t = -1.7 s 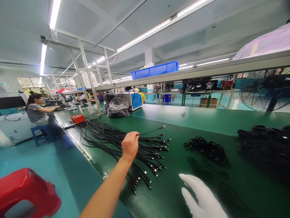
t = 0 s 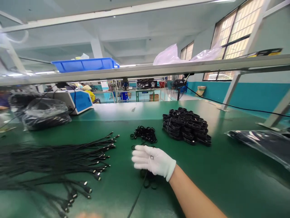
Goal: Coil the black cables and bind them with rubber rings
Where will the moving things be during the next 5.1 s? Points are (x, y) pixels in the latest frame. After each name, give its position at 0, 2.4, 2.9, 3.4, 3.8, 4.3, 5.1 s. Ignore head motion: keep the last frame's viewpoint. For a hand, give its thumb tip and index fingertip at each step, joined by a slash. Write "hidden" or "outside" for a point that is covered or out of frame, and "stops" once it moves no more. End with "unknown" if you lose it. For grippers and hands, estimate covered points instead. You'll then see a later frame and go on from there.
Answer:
black cable: (143, 183) (135, 191) (135, 175) (129, 196) (136, 172) (127, 193) (126, 203)
right hand: (145, 145)/(138, 147) (132, 196)/(112, 192) (126, 172)/(122, 167) (125, 195)/(117, 195) (134, 157)/(128, 152) (118, 187)/(117, 191) (122, 199)/outside

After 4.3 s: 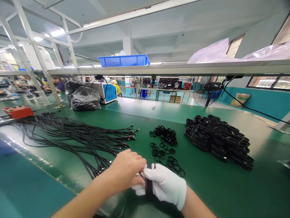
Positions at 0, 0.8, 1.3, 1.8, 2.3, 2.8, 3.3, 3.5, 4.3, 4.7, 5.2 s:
black cable: (149, 180) (149, 189) (154, 178) (159, 188) (157, 191) (153, 195) (147, 188) (146, 180) (147, 182) (144, 185) (154, 170)
left hand: (143, 183)/(140, 174) (142, 174)/(142, 179) (154, 174)/(152, 172) (153, 184)/(151, 184) (148, 184)/(155, 177) (148, 187)/(158, 184) (142, 176)/(153, 182) (139, 174)/(149, 177) (141, 175)/(144, 172) (136, 176)/(145, 176) (138, 156)/(139, 154)
right hand: (144, 172)/(141, 175) (146, 184)/(134, 195) (158, 186)/(148, 197) (158, 191)/(147, 192) (150, 203)/(138, 201) unknown

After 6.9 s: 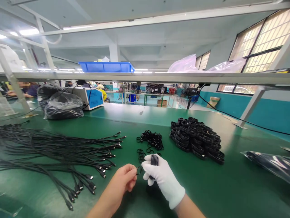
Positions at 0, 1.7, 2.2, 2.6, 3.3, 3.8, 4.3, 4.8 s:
black cable: (154, 166) (135, 181) (141, 173) (140, 182) (146, 181) (139, 188) (138, 187) (135, 181)
black rubber ring: (137, 171) (138, 177) (134, 174) (145, 191) (143, 184) (138, 185) hidden hidden
right hand: (144, 166)/(146, 159) (128, 185)/(134, 162) (136, 180)/(136, 168) (141, 200)/(136, 180) (144, 194)/(133, 172) (142, 177)/(125, 191) (130, 184)/(130, 177) (131, 191)/(129, 177)

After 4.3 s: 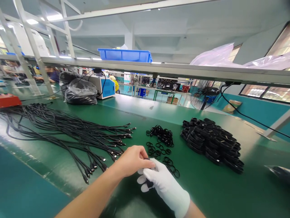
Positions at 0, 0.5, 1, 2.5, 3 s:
black cable: (150, 176) (147, 169) (147, 172) (147, 168) (147, 169)
left hand: (153, 164)/(147, 161) (144, 156)/(141, 164) (148, 171)/(143, 172) (140, 162)/(145, 157) (144, 169)/(142, 175)
right hand: (143, 171)/(141, 165) (144, 178)/(141, 164) (144, 182)/(140, 168) stops

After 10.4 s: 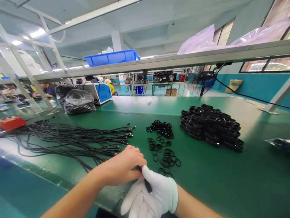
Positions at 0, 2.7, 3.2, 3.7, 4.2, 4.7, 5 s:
black cable: (141, 171) (156, 160) (158, 150) (156, 157) (152, 158) (150, 162) (152, 157)
left hand: (142, 171)/(141, 181) (145, 146)/(147, 155) (144, 168)/(144, 173) (140, 156)/(143, 161) (144, 165)/(144, 168) (138, 161)/(142, 169) (139, 172)/(143, 177)
right hand: (141, 165)/(126, 211) (156, 156)/(140, 152) (156, 142)/(149, 142) (158, 148)/(146, 145) (144, 154)/(140, 154) (150, 153)/(142, 152) (147, 146)/(144, 144)

